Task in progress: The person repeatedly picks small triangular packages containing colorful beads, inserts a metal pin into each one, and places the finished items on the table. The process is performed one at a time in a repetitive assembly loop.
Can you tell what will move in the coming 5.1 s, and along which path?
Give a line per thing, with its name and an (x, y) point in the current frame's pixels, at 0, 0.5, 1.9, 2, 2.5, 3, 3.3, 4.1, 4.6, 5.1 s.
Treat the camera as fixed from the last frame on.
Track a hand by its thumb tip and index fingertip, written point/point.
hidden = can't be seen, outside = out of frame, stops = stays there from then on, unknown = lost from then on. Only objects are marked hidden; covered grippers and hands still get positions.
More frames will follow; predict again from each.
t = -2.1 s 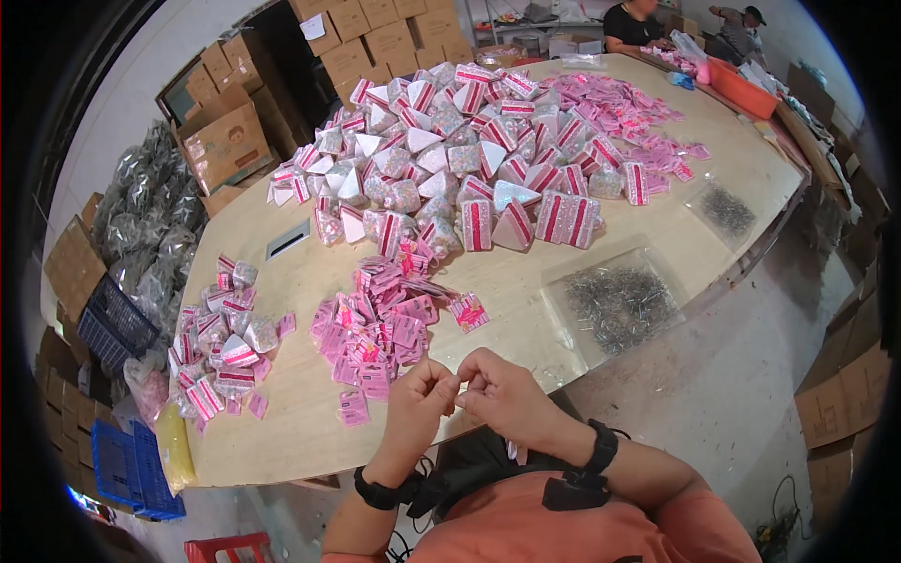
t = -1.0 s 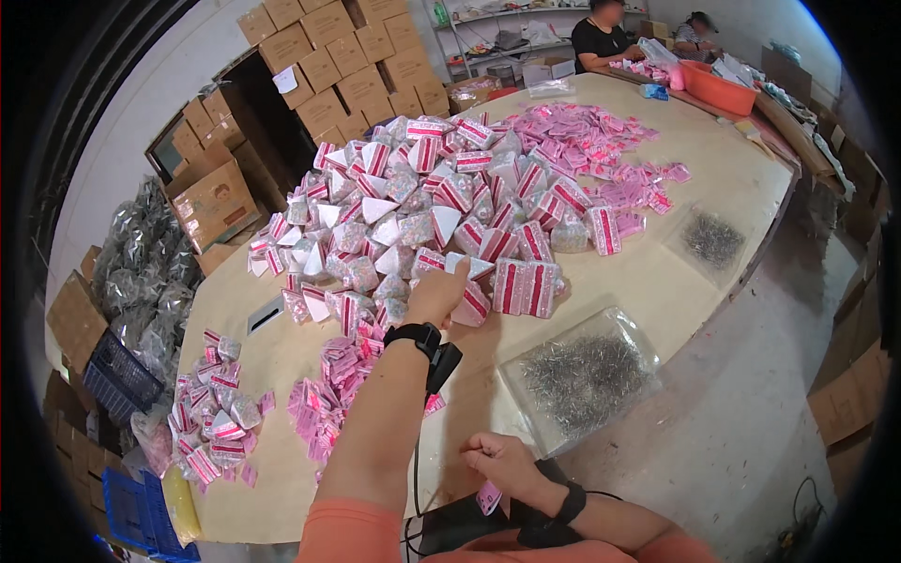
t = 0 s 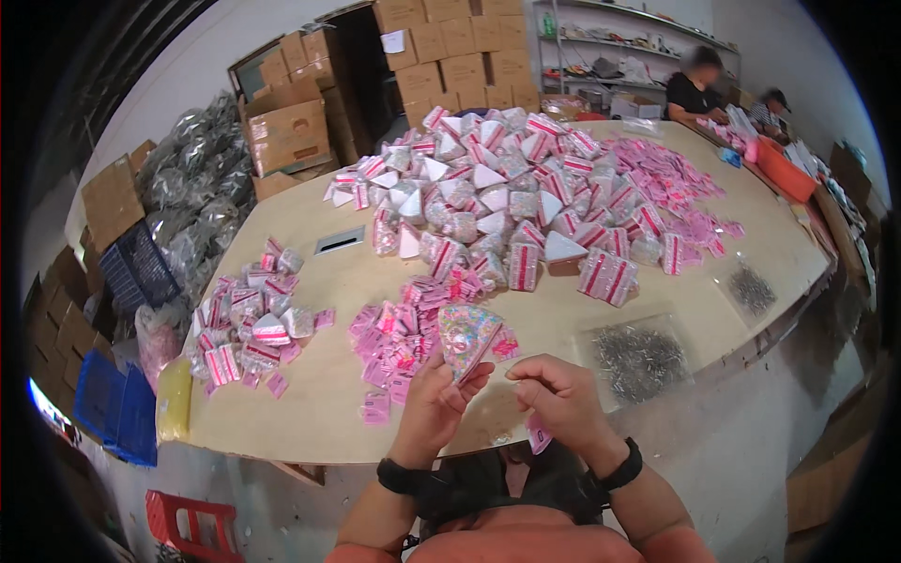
triangular cake-slice ornament with colorful beads: (466, 338) (412, 363) (411, 367) (411, 366) (415, 365) (430, 361) (431, 361) (436, 363) (429, 365) (429, 366)
small metal pin: (507, 376) (438, 382) (453, 380) (453, 381) (460, 377) (462, 372) (465, 371) (466, 375) stops
left hand: (451, 366)/(466, 343) (431, 400)/(397, 355) (450, 399)/(395, 360) (450, 399)/(396, 360) (451, 398)/(394, 362) (458, 393)/(416, 356) (459, 391)/(414, 355) (460, 394)/(427, 359) (459, 398)/(407, 361) (437, 392)/(412, 364)
right hand: (518, 387)/(510, 377) (454, 393)/(446, 377) (466, 393)/(460, 380) (466, 393)/(461, 380) (472, 389)/(468, 377) (475, 383)/(470, 373) (478, 381)/(474, 373) (478, 382)/(476, 375) (481, 385)/(477, 374) (474, 392)/(471, 379)

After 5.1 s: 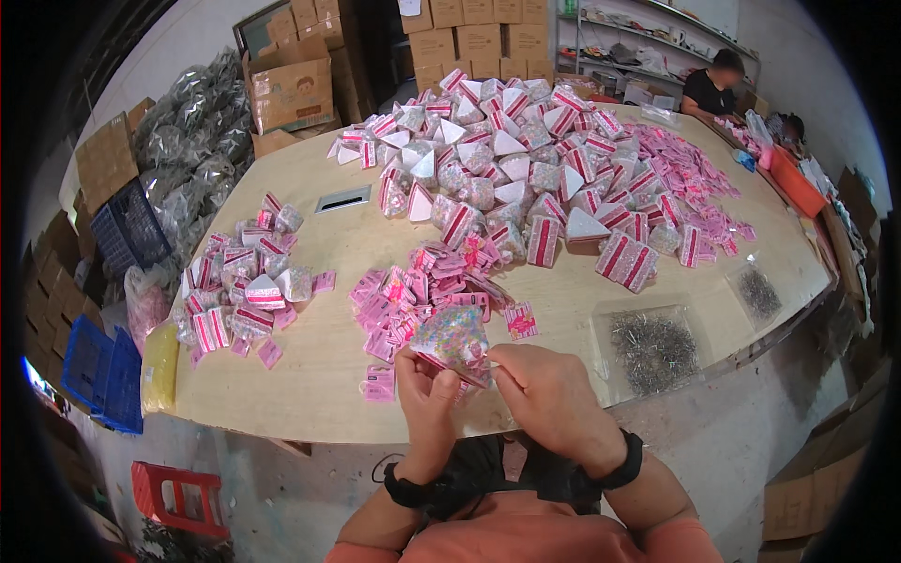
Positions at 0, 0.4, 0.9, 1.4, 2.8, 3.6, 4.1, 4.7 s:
pink hang tag with string: hidden hidden (512, 460) (518, 457) (527, 446) stops

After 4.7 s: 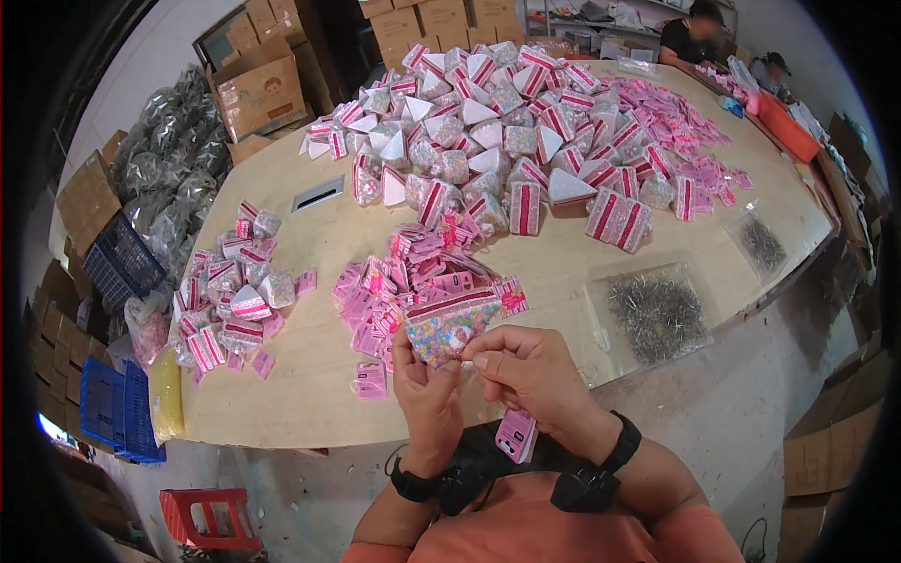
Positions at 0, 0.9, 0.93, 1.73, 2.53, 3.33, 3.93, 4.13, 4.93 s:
small metal pin: (465, 360) (476, 353) (476, 354) (474, 352) (477, 349) (479, 343) (481, 340) (480, 334) (487, 336)
right hand: (477, 355)/(466, 356) (485, 352)/(478, 355) (484, 352)/(477, 355) (486, 347)/(476, 348) (488, 347)/(479, 350) (486, 346)/(483, 350) (489, 340)/(489, 341) (485, 341)/(488, 339) (496, 341)/(497, 332)

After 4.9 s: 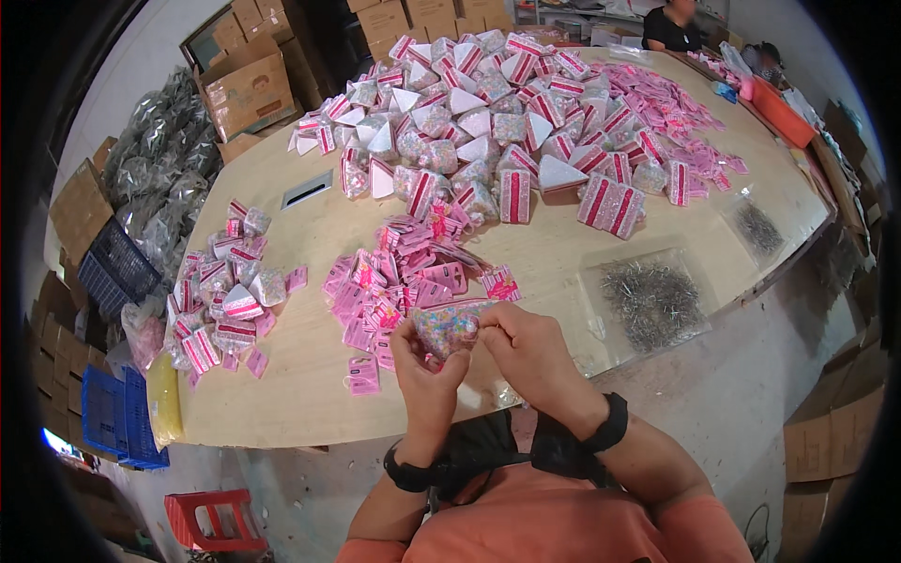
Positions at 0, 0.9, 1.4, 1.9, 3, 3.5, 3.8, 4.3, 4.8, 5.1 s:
triangular cake-slice ornament with colorful beads: (448, 327) (448, 334) (446, 321) (458, 327) (203, 282) (241, 269) stops
pile of pink hang tags: (397, 273) (397, 273) (397, 273) (397, 273) (397, 273) (397, 273) (394, 288) (412, 274) stops
small metal pin: hidden hidden hidden hidden hidden hidden hidden hidden (670, 273) (651, 281)
left hand: (461, 351)/(420, 318) (466, 355)/(416, 322) (461, 350)/(410, 313) (466, 349)/(432, 315) (185, 294)/(192, 294) (349, 366)/(330, 341) (419, 378)/(367, 337) (384, 306)/(365, 285) (377, 270)/(357, 254) (380, 293)/(363, 266)
right hand: (486, 332)/(487, 324) (496, 350)/(491, 333) (494, 329)/(490, 319) (499, 333)/(483, 304) (524, 358)/(512, 355) (663, 306)/(654, 298) (668, 313)/(668, 296) (667, 298)/(667, 295) (670, 279)/(669, 283) (665, 280)/(663, 282)

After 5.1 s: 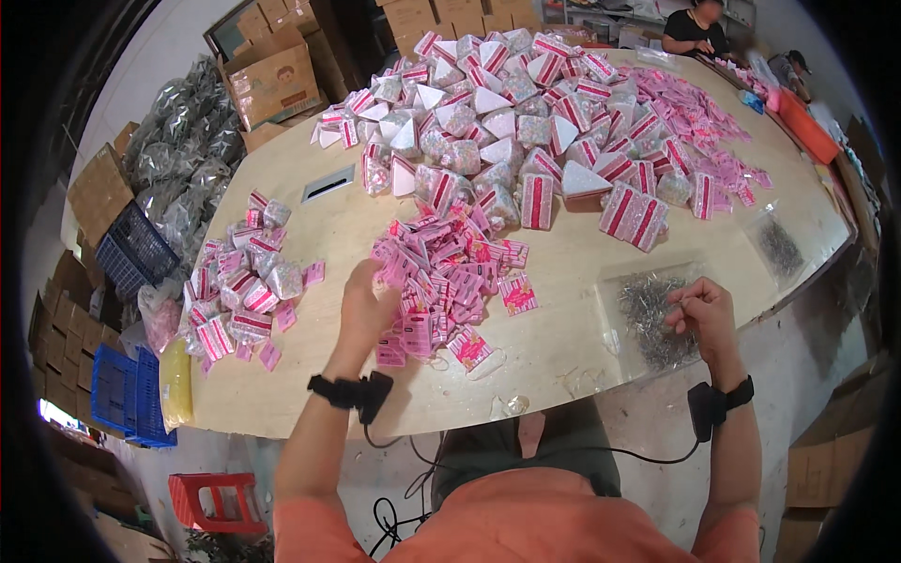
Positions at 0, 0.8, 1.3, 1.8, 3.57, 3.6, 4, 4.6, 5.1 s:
pink hang tag with string: (470, 348) (473, 380) (453, 398) (504, 360) (520, 399) (518, 403) (528, 424) (516, 388) hidden
small metal pin: (670, 297) (669, 300) (665, 291) (567, 358) (513, 355) (513, 354) (513, 371) (496, 365) (505, 373)
left hand: (399, 291)/(382, 263) (471, 424)/(480, 410) (436, 396)/(433, 394) (475, 340)/(475, 342) (508, 363)/(497, 366) (509, 365)/(498, 365) (517, 409)/(527, 352) (505, 382)/(492, 381) (503, 367)/(492, 383)
right hand: (684, 297)/(682, 299) (673, 302)/(673, 304) (676, 294)/(674, 290) (582, 355)/(581, 355) (523, 352)/(514, 362) (523, 353)/(514, 363) (518, 376)/(511, 391) (511, 383)/(500, 355) (510, 385)/(512, 374)

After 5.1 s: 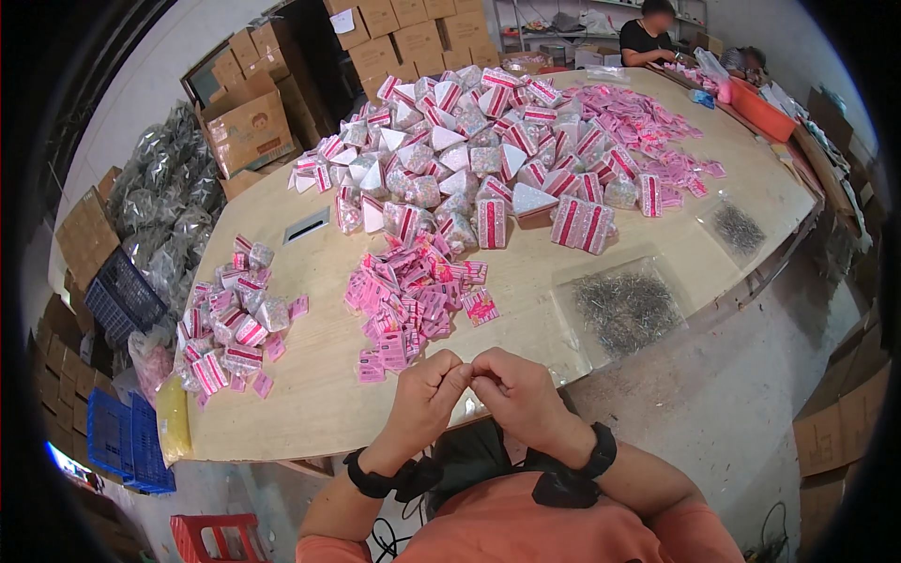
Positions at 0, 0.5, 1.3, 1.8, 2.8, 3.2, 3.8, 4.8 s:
triangular cake-slice ornament with colorful beads: (456, 232) (456, 232) (452, 240) (433, 218) (427, 332) stops
small metal pin: (470, 372) (473, 383) (508, 366) (508, 370) (436, 347) (432, 344) (436, 341) (434, 337)
left hand: (467, 367)/(461, 383) (469, 377)/(464, 397) (461, 240)/(445, 215) (415, 209)/(421, 209) (396, 349)/(403, 329) (400, 350)/(403, 324) (410, 347)/(398, 318) (416, 346)/(389, 319)
right hand: (475, 381)/(477, 371) (477, 398)/(477, 383) (512, 365)/(507, 367) (513, 371)/(506, 372) (449, 360)/(440, 340) (451, 353)/(439, 339) (452, 346)/(445, 336) (448, 345)/(446, 334)

